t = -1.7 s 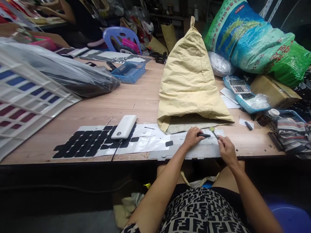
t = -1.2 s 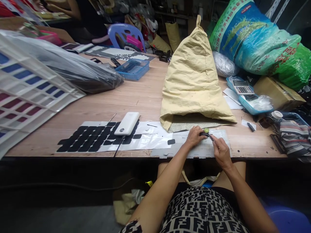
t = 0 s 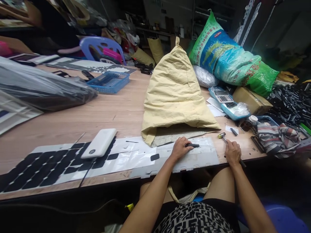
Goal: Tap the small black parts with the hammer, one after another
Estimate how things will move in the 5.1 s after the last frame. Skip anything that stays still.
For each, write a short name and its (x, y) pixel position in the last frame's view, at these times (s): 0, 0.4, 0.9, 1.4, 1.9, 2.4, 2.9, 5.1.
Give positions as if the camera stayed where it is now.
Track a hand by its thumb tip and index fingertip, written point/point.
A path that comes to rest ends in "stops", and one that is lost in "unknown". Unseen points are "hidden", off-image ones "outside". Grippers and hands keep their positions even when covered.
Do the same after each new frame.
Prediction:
small hammer with yellow tip: (225, 141) (226, 141) (225, 140) (225, 140) (225, 140) (208, 142) (195, 146) (221, 141)
small black part: (193, 146) (194, 177) hidden hidden hidden hidden hidden hidden
left hand: (192, 147)/(192, 144) (192, 178)/(193, 173) (184, 139)/(184, 137) unknown
right hand: (228, 144)/(227, 140) (227, 144)/(227, 140) (227, 144)/(227, 140) (227, 144)/(227, 140) (227, 144)/(227, 140) (212, 147)/(209, 142) (199, 150)/(194, 145) (223, 144)/(222, 139)

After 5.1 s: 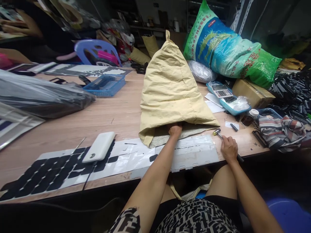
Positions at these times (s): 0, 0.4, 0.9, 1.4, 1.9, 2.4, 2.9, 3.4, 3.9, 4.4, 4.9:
small hammer with yellow tip: (222, 138) (221, 138) (220, 138) (195, 146) (197, 147) (218, 135) (217, 135) (218, 136) stops
right hand: (224, 141)/(222, 136) (223, 141)/(223, 136) (221, 141)/(222, 142) (198, 151)/(194, 144) (201, 150)/(197, 143) (220, 138)/(218, 133) (220, 139)/(218, 134) (220, 140)/(219, 136) stops

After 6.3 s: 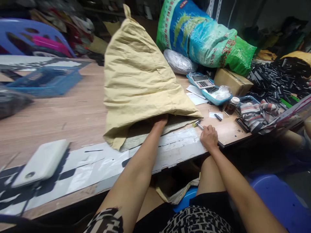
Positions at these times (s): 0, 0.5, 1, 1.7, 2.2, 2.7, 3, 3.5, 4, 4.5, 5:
small hammer with yellow tip: (201, 127) (201, 128) (200, 128) (201, 127) (203, 128) (183, 149) (177, 146) (182, 146) (203, 127) stops
small black part: hidden hidden hidden (166, 139) (175, 143) (174, 143) (172, 143) (172, 143) (177, 144) (178, 180) hidden
right hand: (204, 131)/(204, 129) (203, 132)/(203, 130) (203, 133)/(203, 130) (204, 131)/(204, 128) (205, 130)/(206, 130) (186, 152)/(181, 145) (182, 151)/(176, 143) (186, 150)/(181, 143) (205, 130)/(205, 127) (205, 131)/(206, 129) (206, 131)/(206, 130)

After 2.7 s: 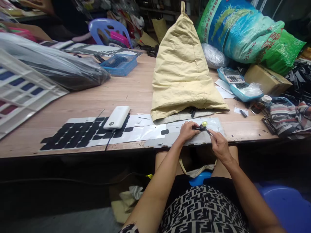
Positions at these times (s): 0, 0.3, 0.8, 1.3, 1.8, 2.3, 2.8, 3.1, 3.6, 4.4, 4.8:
small hammer with yellow tip: (209, 133) (205, 130) (208, 130) (227, 121) (227, 121) (227, 122) (227, 121) (211, 128) (206, 128) (228, 120) (229, 120)
small black part: (199, 128) (198, 128) (198, 128) (202, 130) (199, 159) hidden hidden hidden hidden hidden hidden
small black part: (193, 112) (193, 112) (193, 112) (193, 112) (193, 112) (193, 113) (199, 126) (198, 126) (198, 126) (200, 133) hidden
left hand: (199, 131)/(198, 128) (199, 131)/(198, 128) (199, 131)/(199, 128) (200, 131)/(199, 129) (196, 162)/(197, 158) (196, 115)/(192, 114) (197, 129)/(197, 126) (197, 128)/(197, 126) (197, 128)/(197, 126) (198, 136)/(197, 133) (197, 161)/(196, 155)
right hand: (212, 136)/(208, 129) (208, 134)/(204, 128) (212, 134)/(207, 128) (229, 124)/(229, 121) (229, 125)/(229, 123) (229, 125)/(229, 124) (229, 125)/(228, 123) (214, 131)/(211, 126) (209, 133)/(206, 126) (231, 123)/(230, 120) (231, 123)/(230, 120)

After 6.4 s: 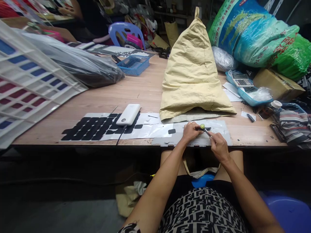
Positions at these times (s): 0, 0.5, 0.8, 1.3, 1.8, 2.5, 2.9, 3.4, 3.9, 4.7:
small hammer with yellow tip: (208, 134) (218, 131) (239, 124) (239, 125) (238, 125) (239, 126) (239, 126) (242, 130) (212, 137) (220, 134)
small black part: (200, 129) (204, 129) (205, 132) (203, 156) hidden hidden hidden hidden hidden hidden
small black part: hidden hidden hidden hidden hidden hidden (195, 118) (205, 129) (202, 128) (205, 129)
left hand: (203, 131)/(203, 129) (203, 131)/(203, 129) (204, 134)/(204, 131) (201, 159)/(202, 154) (198, 114)/(195, 113) (194, 111)/(190, 112) (197, 120)/(196, 119) (203, 131)/(203, 128) stops
right hand: (212, 137)/(208, 131) (221, 135)/(218, 130) (241, 129)/(240, 125) (242, 129)/(241, 124) (241, 129)/(241, 125) (241, 129)/(241, 126) (241, 130)/(241, 129) (244, 134)/(246, 134) (216, 145)/(214, 139) (223, 142)/(221, 134)

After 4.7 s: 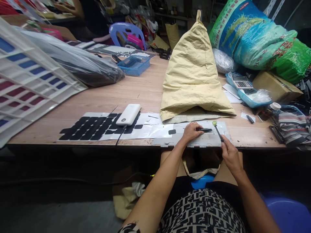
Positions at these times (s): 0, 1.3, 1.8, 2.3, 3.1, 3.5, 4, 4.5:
small hammer with yellow tip: (220, 135) (241, 128) (241, 129) (225, 132) (217, 134) (239, 128) stops
small black part: hidden hidden (201, 118) (203, 129) (202, 129) (202, 131) (202, 152) hidden
left hand: (203, 132)/(203, 129) (207, 116)/(203, 118) (202, 120)/(201, 119) (202, 131)/(202, 128) (202, 131)/(202, 128) (202, 133)/(202, 130) (201, 154)/(204, 150) (212, 131)/(212, 129)
right hand: (223, 143)/(221, 135) (242, 133)/(243, 130) (242, 133)/(243, 130) (229, 139)/(226, 132) (222, 142)/(218, 135) (242, 134)/(241, 130) (242, 131)/(242, 127) (242, 131)/(241, 128)

